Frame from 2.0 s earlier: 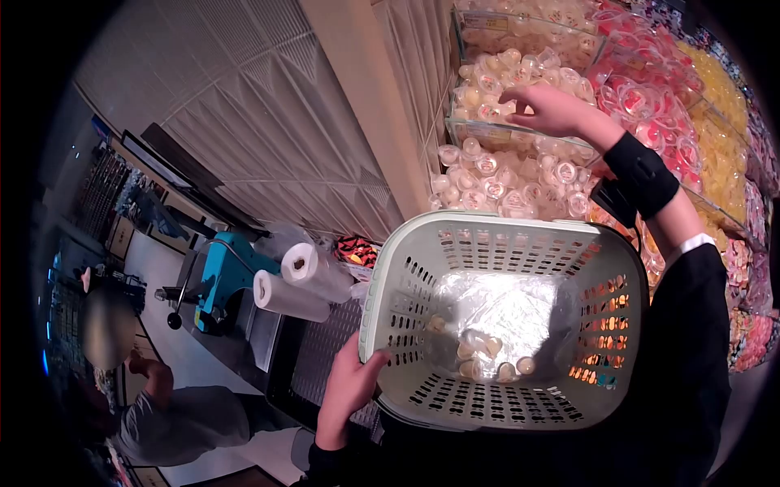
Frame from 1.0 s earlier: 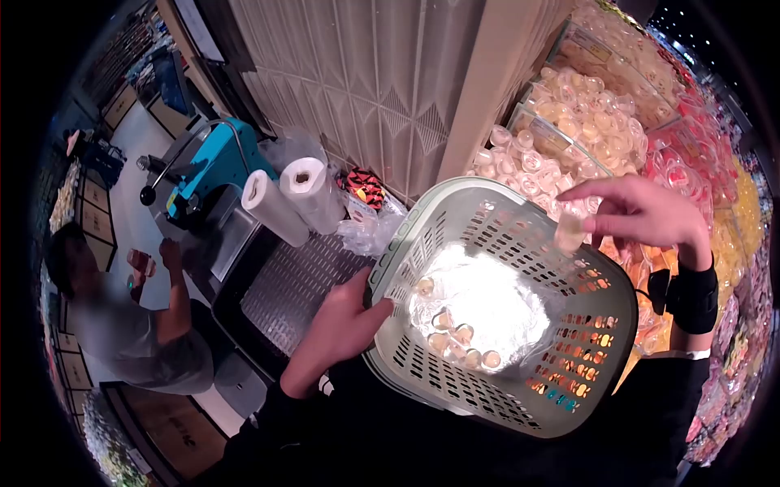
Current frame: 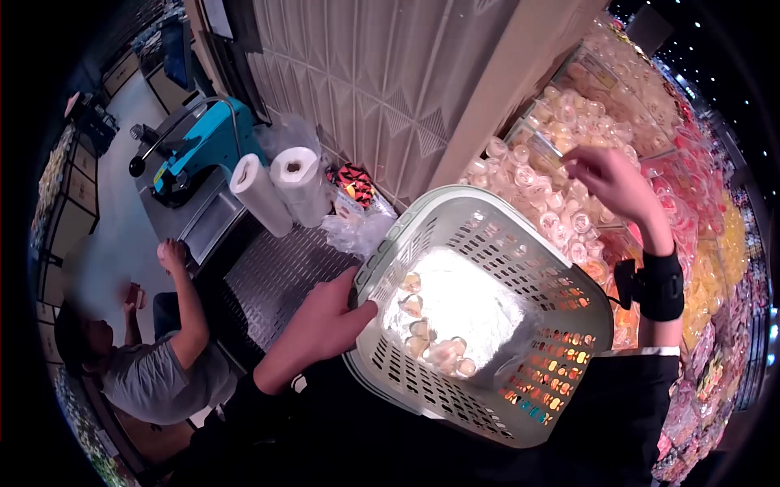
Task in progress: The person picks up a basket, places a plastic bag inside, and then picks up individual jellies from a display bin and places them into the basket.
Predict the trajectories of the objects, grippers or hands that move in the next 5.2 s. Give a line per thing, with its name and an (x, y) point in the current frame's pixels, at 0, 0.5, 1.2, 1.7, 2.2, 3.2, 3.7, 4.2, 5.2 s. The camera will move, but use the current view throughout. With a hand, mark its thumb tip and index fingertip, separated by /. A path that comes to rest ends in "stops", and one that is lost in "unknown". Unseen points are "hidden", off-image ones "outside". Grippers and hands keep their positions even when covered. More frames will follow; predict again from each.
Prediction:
clear plastic bag: (461, 314) (460, 318) (480, 319) (478, 318) (480, 317) (480, 318) (480, 325) (475, 323) (486, 322)
left hand: (375, 301)/(368, 277) (367, 301)/(359, 278) (371, 299)/(369, 273) (367, 304)/(365, 279) (370, 305)/(371, 283) (371, 309)/(380, 281) (361, 308)/(373, 285) (365, 306)/(369, 285) (363, 289)/(367, 273)
right hand: (572, 166)/(567, 157) (534, 116)/(541, 106) (546, 135)/(555, 110) (590, 133)/(588, 112) (588, 194)/(569, 181) (590, 262)/(573, 240) (761, 314)/(749, 308) (663, 388)/(677, 359) (673, 250)/(661, 230)

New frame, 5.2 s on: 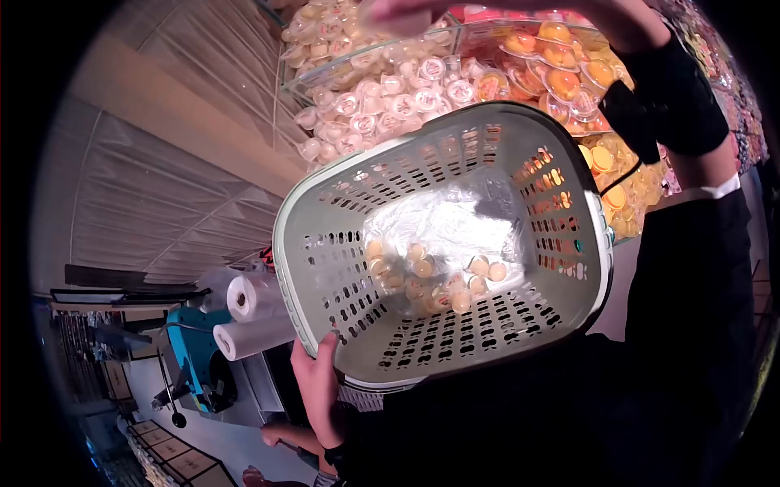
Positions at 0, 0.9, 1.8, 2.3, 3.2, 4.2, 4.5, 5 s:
pale green plastic basket: (444, 243) (411, 259) (410, 275) (395, 287) (396, 286) (391, 278) (399, 267) (394, 254)
clear plastic bag: (444, 239) (406, 263) (420, 266) (403, 273) (408, 272) (389, 284) (396, 276) (392, 266)
left hand: (329, 333)/(324, 316) (333, 343)/(325, 329) (315, 387)/(310, 356) (320, 393)/(314, 365) (321, 395)/(315, 367) (316, 361)/(315, 345) (313, 329)/(313, 317) (291, 328)/(295, 315)
right hand: (398, 6)/(391, 7) (410, 7)/outside (578, 241)/(584, 221) (552, 230)/(559, 198) (598, 185)/(606, 162) (529, 63)/(517, 40) (382, 17)/outside (367, 35)/(351, 1)

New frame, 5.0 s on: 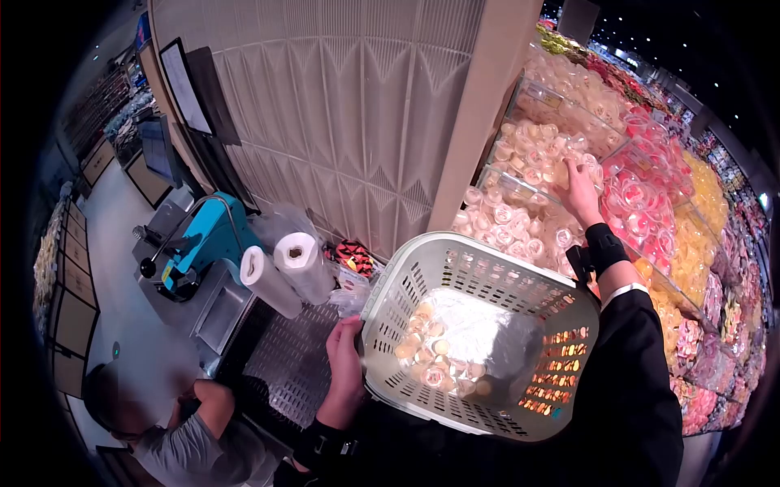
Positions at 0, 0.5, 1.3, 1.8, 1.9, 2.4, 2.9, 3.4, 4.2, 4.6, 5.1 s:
pale green plastic basket: (480, 336) (481, 338) (477, 336) (467, 340) (469, 340) (476, 334) (462, 337) (469, 333) (466, 336) (471, 336) (466, 339)
clear plastic bag: (472, 342) (472, 340) (468, 341) (456, 345) (457, 345) (464, 340) (447, 340) (463, 337) (452, 347) stops
handful of pale jelly cups: (575, 163) (578, 173) (597, 179) (588, 231) (535, 283) hidden hidden hidden hidden hidden hidden
handful of pale jelly cups: hidden hidden hidden hidden hidden hidden hidden (577, 179) (522, 300) hidden hidden
left hand: (354, 320)/(363, 314) (355, 322)/(364, 318) (355, 320)/(364, 319) (357, 320)/(364, 318) (357, 318)/(364, 317) (376, 327)/(366, 318) stops
right hand: (555, 185)/(566, 156) (566, 181)/(583, 160) (586, 171)/(607, 167) (592, 233)/(592, 185) (539, 296)/(530, 241) (561, 186)/(564, 165) (558, 177)/(560, 175) (568, 175)/(568, 172) (543, 298)/(521, 275) (541, 176)/(541, 157) (531, 179)/(535, 168)

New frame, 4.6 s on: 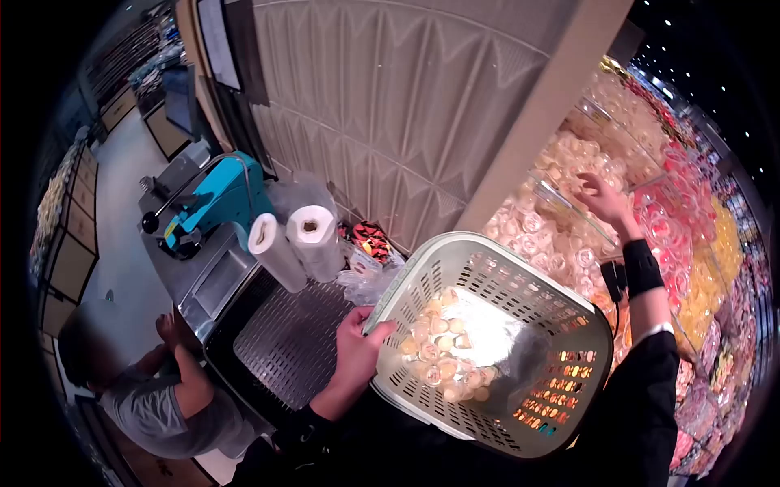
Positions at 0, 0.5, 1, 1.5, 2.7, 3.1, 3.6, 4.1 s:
clear plastic bag: (473, 346) (468, 350) (469, 348) (482, 344) (480, 342) (484, 342) (486, 342) (490, 346)
pale jelly cup: hidden (576, 187) (591, 192) (591, 256) hidden hidden hidden hidden
pale pink jelly cup: hidden hidden hidden hidden hidden (510, 243) (544, 245) (515, 325)
right hand: (577, 192)/(579, 173) (565, 193)/(571, 183) (584, 186)/(584, 182) (589, 232)/(583, 223) (509, 253)/(499, 254) (516, 253)/(515, 252) (550, 231)/(556, 232) (550, 292)/(559, 289)

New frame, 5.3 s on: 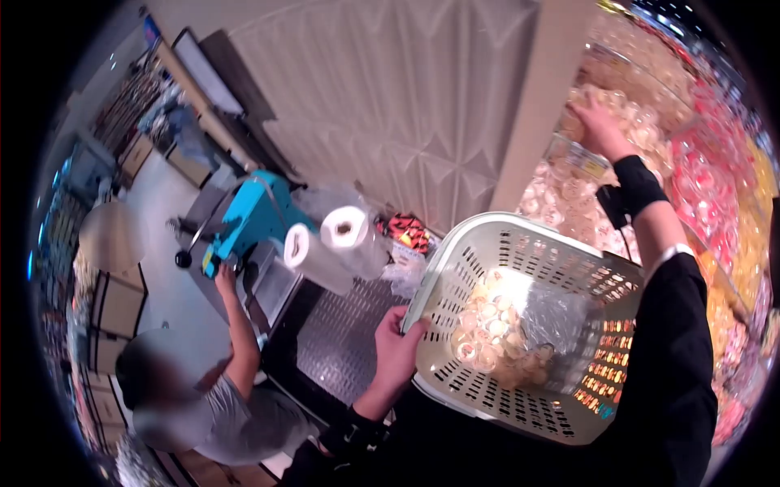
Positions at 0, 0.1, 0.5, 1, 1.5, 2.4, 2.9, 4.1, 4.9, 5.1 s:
clear plastic bag: (526, 326) (519, 326) (491, 330) (492, 328) (500, 326) (525, 326) (519, 329) (516, 329) (493, 333) (495, 333)
handful of pale jelly cups: hidden hidden (587, 129) (588, 126) (610, 106) hidden hidden hidden hidden hidden
handful of pale jelly cups: hidden hidden hidden hidden hidden (620, 124) (632, 134) hidden hidden hidden
right hand: (585, 133)/(567, 99) (584, 138)/(570, 100) (582, 132)/(568, 105) (573, 126)/(579, 107) (606, 111)/(610, 94) (603, 144)/(612, 102) (622, 139)/(635, 120) (624, 153)/(629, 113) (614, 151)/(621, 117) (606, 147)/(618, 116)

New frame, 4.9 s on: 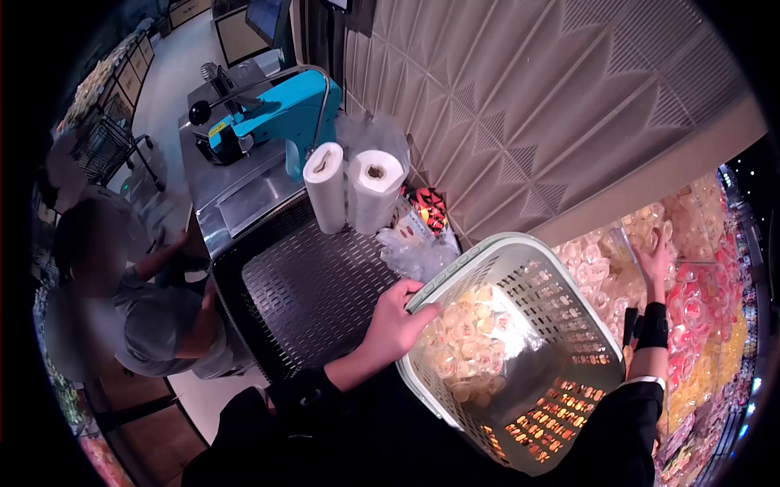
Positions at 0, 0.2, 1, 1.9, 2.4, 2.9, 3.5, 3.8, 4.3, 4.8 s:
pale green plastic basket: (512, 353) (514, 353) (519, 354) (513, 352) (518, 353) (527, 358) (522, 355) stops
clear plastic bag: (492, 346) (494, 346) (505, 353) (495, 345) (503, 343) (516, 353) (509, 351) (510, 349) (503, 346) (511, 352)
handful of pale jelly cups: (647, 241) (645, 238) (643, 239) (706, 247) (537, 383) hidden hidden hidden hidden hidden
right hand: (636, 245)/(657, 224) (631, 238)/(654, 221) (635, 238)/(649, 226) (714, 241)/(712, 230) (523, 343)/(509, 336) (655, 265)/(668, 249) (645, 264)/(656, 249) (647, 261)/(656, 247) (643, 257)/(653, 246) (655, 257)/(663, 257)

